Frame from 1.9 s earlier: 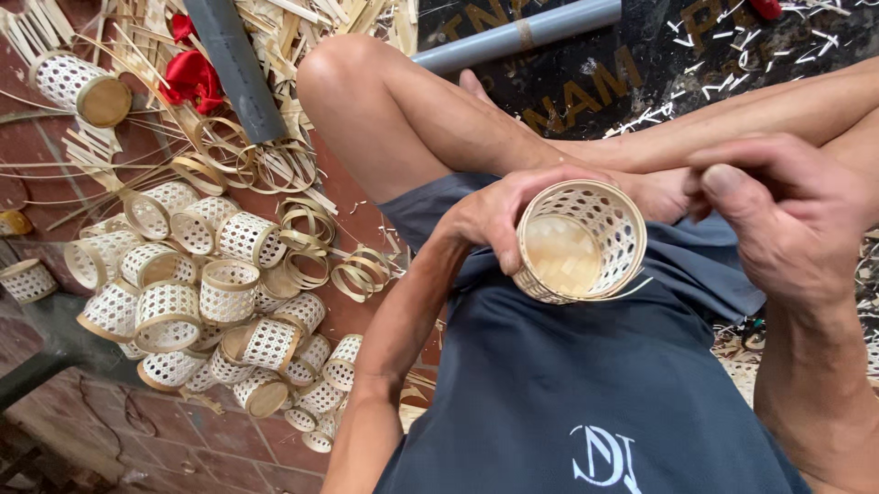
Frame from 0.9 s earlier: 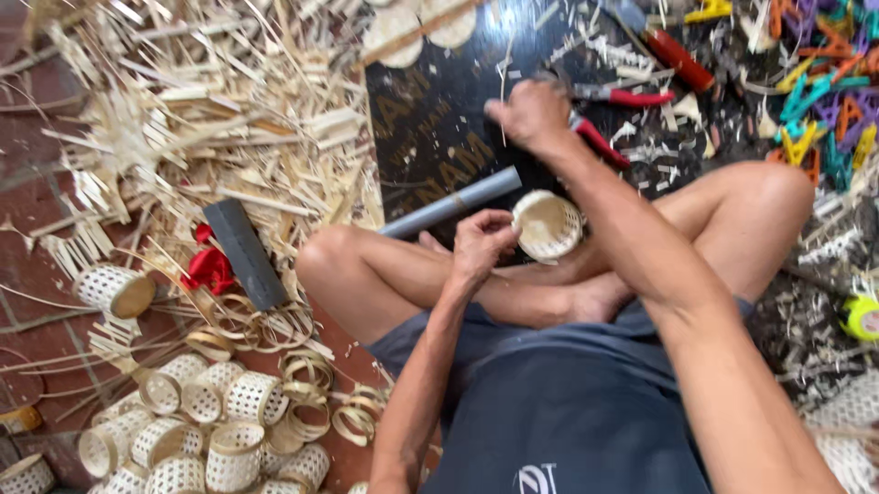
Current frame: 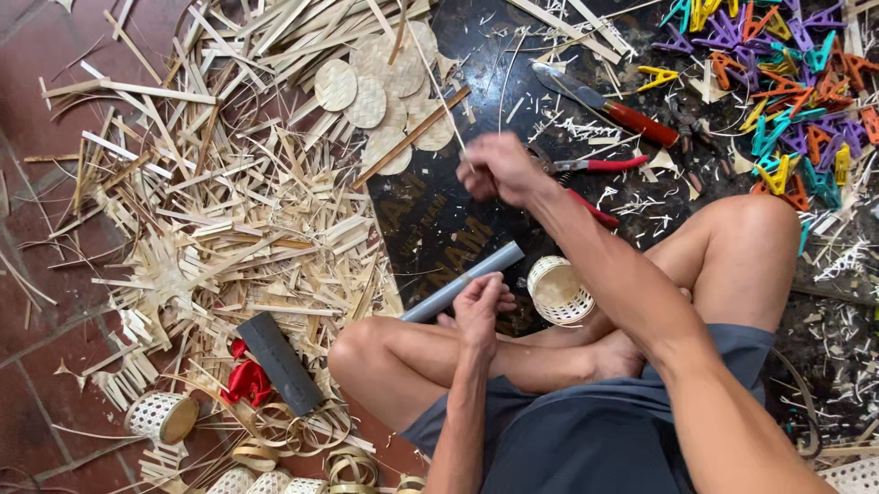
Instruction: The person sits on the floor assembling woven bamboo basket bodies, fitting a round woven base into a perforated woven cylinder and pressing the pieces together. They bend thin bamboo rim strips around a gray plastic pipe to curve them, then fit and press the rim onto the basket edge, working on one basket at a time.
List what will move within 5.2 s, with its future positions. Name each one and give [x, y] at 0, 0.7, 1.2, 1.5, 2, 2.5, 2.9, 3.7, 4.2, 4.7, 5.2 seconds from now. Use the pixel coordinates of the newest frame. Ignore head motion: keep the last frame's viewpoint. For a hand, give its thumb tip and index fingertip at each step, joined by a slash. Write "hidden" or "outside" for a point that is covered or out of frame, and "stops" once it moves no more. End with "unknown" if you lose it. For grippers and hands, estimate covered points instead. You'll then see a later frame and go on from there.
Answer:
long thin bamboo strip: [439, 93] [518, 247] [472, 247] [484, 194] [463, 188] [463, 188] [463, 188] [463, 188] [460, 126] [480, 202] [598, 381]
shorter curved bamboo strip: [505, 80] [505, 80] [484, 109] [543, 156] [589, 157] [582, 265] [611, 296] [605, 174] [536, 59] [556, 64] [556, 64]
left hand: [495, 277]/[503, 272] [539, 305]/[543, 305] [489, 299]/[493, 298] [494, 231]/[496, 231] [485, 169]/[482, 166] [475, 223]/[478, 207] [491, 268]/[485, 254] [465, 229]/[451, 217] [466, 195]/[459, 201] [489, 311]/[494, 308] [515, 407]/[518, 405]
right hand: [462, 155]/[458, 157] [573, 302]/[573, 312] [490, 179]/[500, 177] [575, 254]/[569, 249] [614, 276]/[606, 269] [670, 317]/[638, 300] [694, 396]/[672, 339] [639, 241]/[635, 236] [557, 75]/[551, 77] [481, 268]/[480, 273] [604, 363]/[597, 363]

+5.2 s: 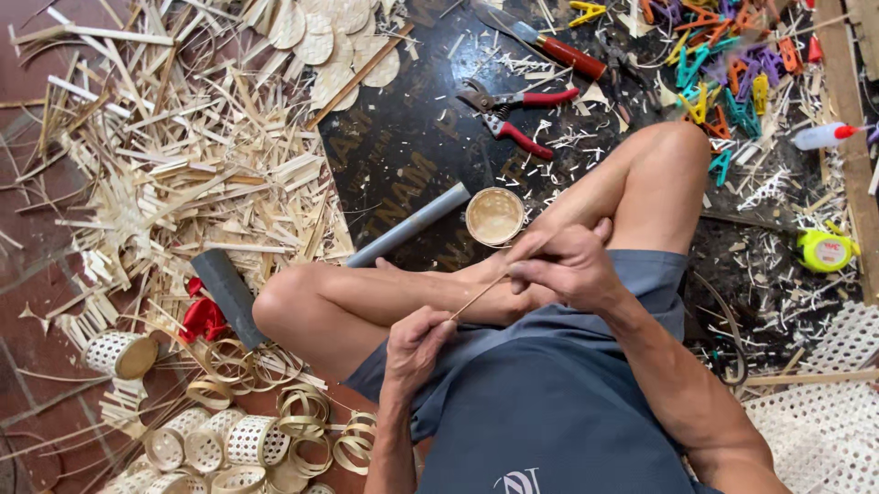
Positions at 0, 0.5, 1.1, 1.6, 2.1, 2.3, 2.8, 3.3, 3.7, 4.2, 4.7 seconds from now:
wide dark gray plastic pipe: [231, 296] [229, 287] [188, 298] [326, 233] [339, 257] [344, 271] [473, 338] [403, 236] [404, 197] [513, 337] [401, 206]
long thin bamboo strip: [505, 274] [623, 228] [602, 210] [629, 254] [612, 276] [611, 269] [391, 222] [466, 188] [553, 182] [545, 212] [476, 178]
left hand: [445, 323]/[448, 321] [255, 284]/[188, 290] [223, 312]/[204, 280] [311, 276]/[336, 241] [318, 308]/[366, 251] [325, 312]/[360, 255] [454, 324]/[457, 313] [371, 241]/[434, 235] [348, 230]/[431, 200] [453, 330]/[498, 313] [369, 207]/[441, 200]
right hand: [519, 266]/[512, 265] [544, 243]/[539, 237] [475, 236]/[468, 231] [493, 266]/[480, 260] [494, 293]/[483, 284] [506, 311]/[487, 302] [378, 232]/[391, 237] [667, 126]/[621, 113] [777, 150]/[763, 170] [586, 95]/[554, 107] [560, 134]/[532, 124]

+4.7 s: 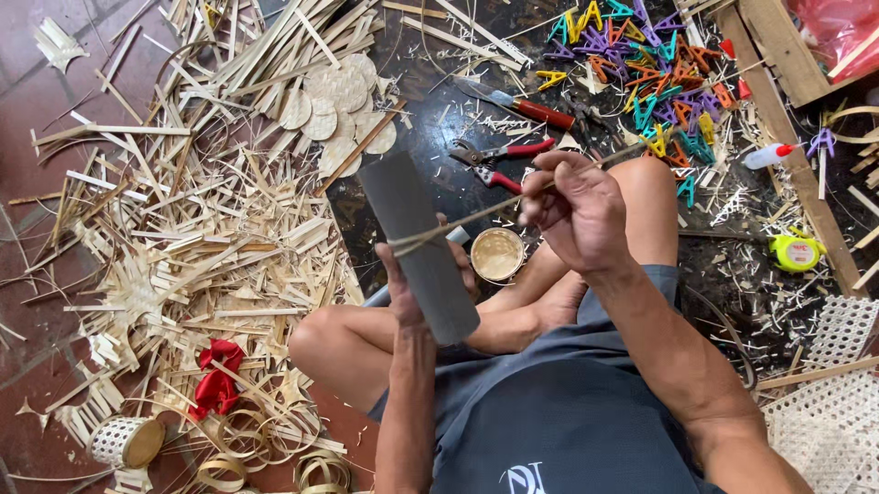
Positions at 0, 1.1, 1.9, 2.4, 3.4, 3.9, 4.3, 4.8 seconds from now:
wide dark gray plastic pipe: [419, 247] [481, 264] [496, 300] [468, 299] [358, 391] [277, 350] stops
narrow light gray plastic pipe: [405, 272] [405, 272] [405, 272] [405, 272] [405, 272] [405, 272] [421, 264] [416, 238]
long thin bamboo strip: [488, 211] [488, 250] [497, 303] [483, 302] [410, 211] [387, 183] [451, 104] [503, 94]
left hand: [390, 251]/[453, 238] [496, 270]/[482, 220] [477, 275]/[543, 311] [454, 279]/[522, 267] [349, 393]/[370, 365] [286, 328]/[237, 329] [444, 269]/[432, 254] [411, 234]/[405, 204]
right hand: [552, 169]/[527, 164] [504, 248]/[502, 236] [532, 295]/[510, 229] [512, 273]/[450, 215] [441, 204]/[447, 205] [473, 206]/[469, 194] [503, 205]/[491, 208] [533, 186]/[526, 178]

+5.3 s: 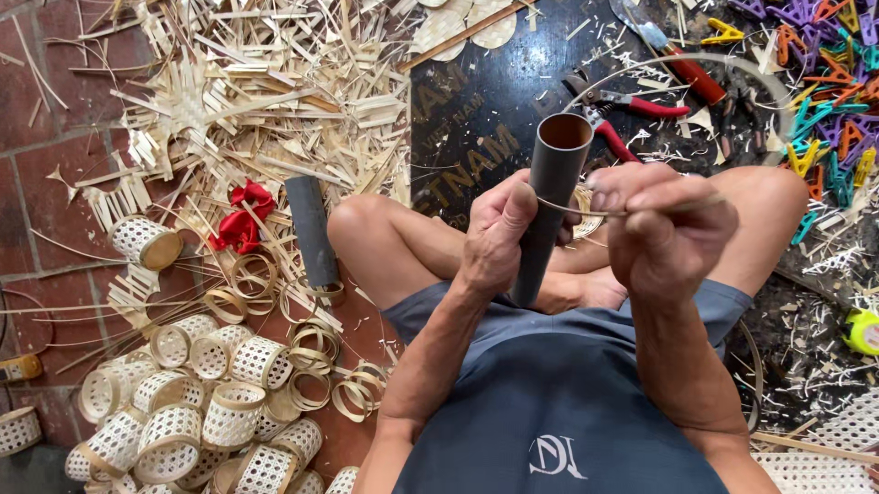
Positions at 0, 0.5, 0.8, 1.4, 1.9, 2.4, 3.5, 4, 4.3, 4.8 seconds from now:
small woven bamboo basket: [586, 214] [586, 214] [586, 214] [586, 214] [586, 214] [586, 214] [568, 223] [583, 230] [594, 227] [598, 226]
narrow light gray plastic pipe: [548, 209] [558, 263] [539, 269] [412, 159] [437, 189] [458, 202] stops
long thin bamboo strip: [700, 58] [519, 98] [523, 108] [616, 178] [657, 414] [664, 347] [558, 320] [579, 343] [602, 334] [603, 318]
left hand: [520, 195]/[564, 187] [518, 235]/[579, 260] [529, 236]/[545, 246] [473, 167]/[456, 147] [499, 183]/[495, 165] [540, 267]/[541, 249] [528, 212]/[502, 182] [552, 206]/[553, 193] [569, 207]/[580, 199] [573, 211]/[581, 206]
right hand: [647, 225]/[641, 209] [608, 232]/[598, 237] [599, 259]/[591, 251] [618, 171]/[591, 172] [648, 243]/[630, 229] [622, 227]/[603, 210] [597, 211]/[590, 201] [629, 241]/[624, 233] [635, 228]/[630, 216] [611, 205]/[608, 202]

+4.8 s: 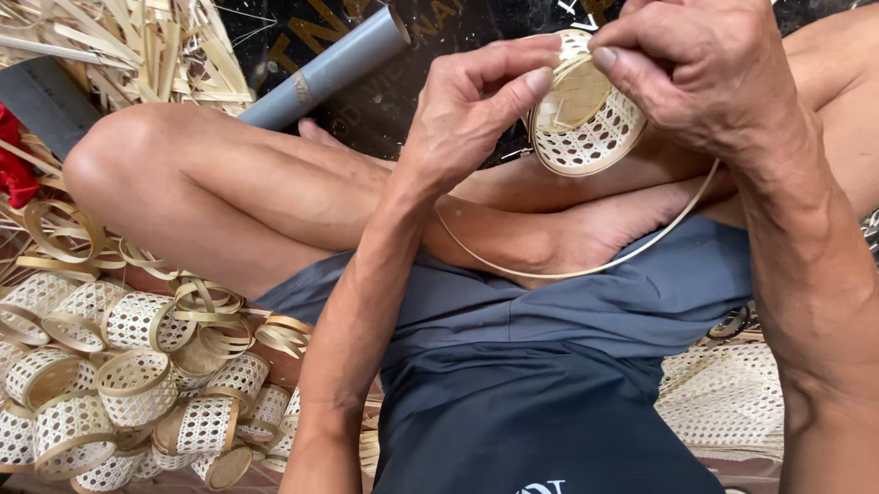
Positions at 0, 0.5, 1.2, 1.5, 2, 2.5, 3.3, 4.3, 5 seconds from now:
small woven bamboo basket: [586, 110] [582, 101] [574, 117] [569, 124] [566, 134] [565, 117] [558, 113] [541, 110] [556, 115]
long thin bamboo strip: [577, 274] [574, 267] [576, 279] [579, 284] [558, 293] [549, 297] [541, 275] [779, 159] [597, 288]
left hand: [541, 78]/[559, 60] [543, 84]/[551, 71] [534, 103]/[530, 99] [539, 112]/[523, 109] [534, 103]/[520, 102] [536, 88]/[518, 89] [537, 48]/[526, 55] [525, 90]/[525, 91] [510, 109]/[511, 86]
right hand: [617, 55]/[612, 49] [605, 60]/[607, 50] [561, 75]/[559, 57] [559, 89]/[560, 69] [536, 86]/[543, 70] [600, 66]/[599, 54] [579, 43]/[592, 25] [517, 62]/[519, 61] [554, 50]/[590, 40]

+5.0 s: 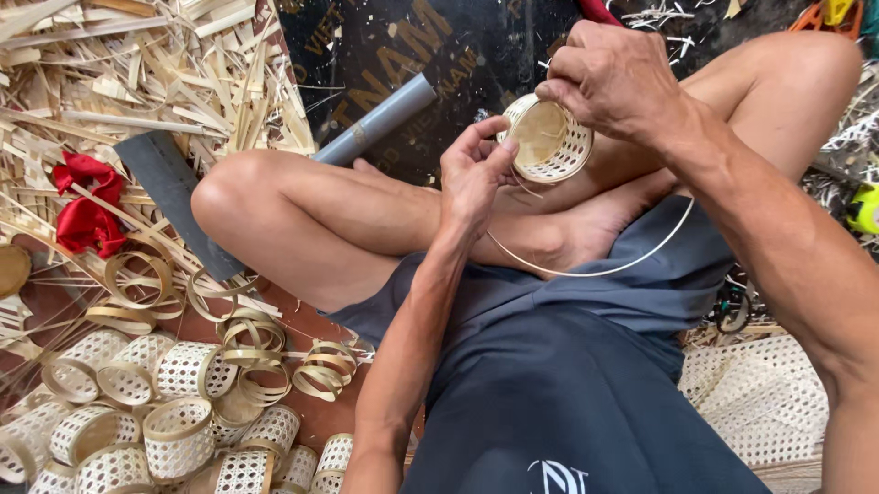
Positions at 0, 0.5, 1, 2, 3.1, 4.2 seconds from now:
long thin bamboo strip: [604, 272] [596, 301] [572, 302] [613, 302] [601, 296] [632, 288]
right hand: [539, 93]/[563, 83] [560, 106]/[570, 104] [556, 107]/[553, 102] [542, 98]/[538, 92] [540, 96]/[539, 86] [524, 96]/[534, 84]

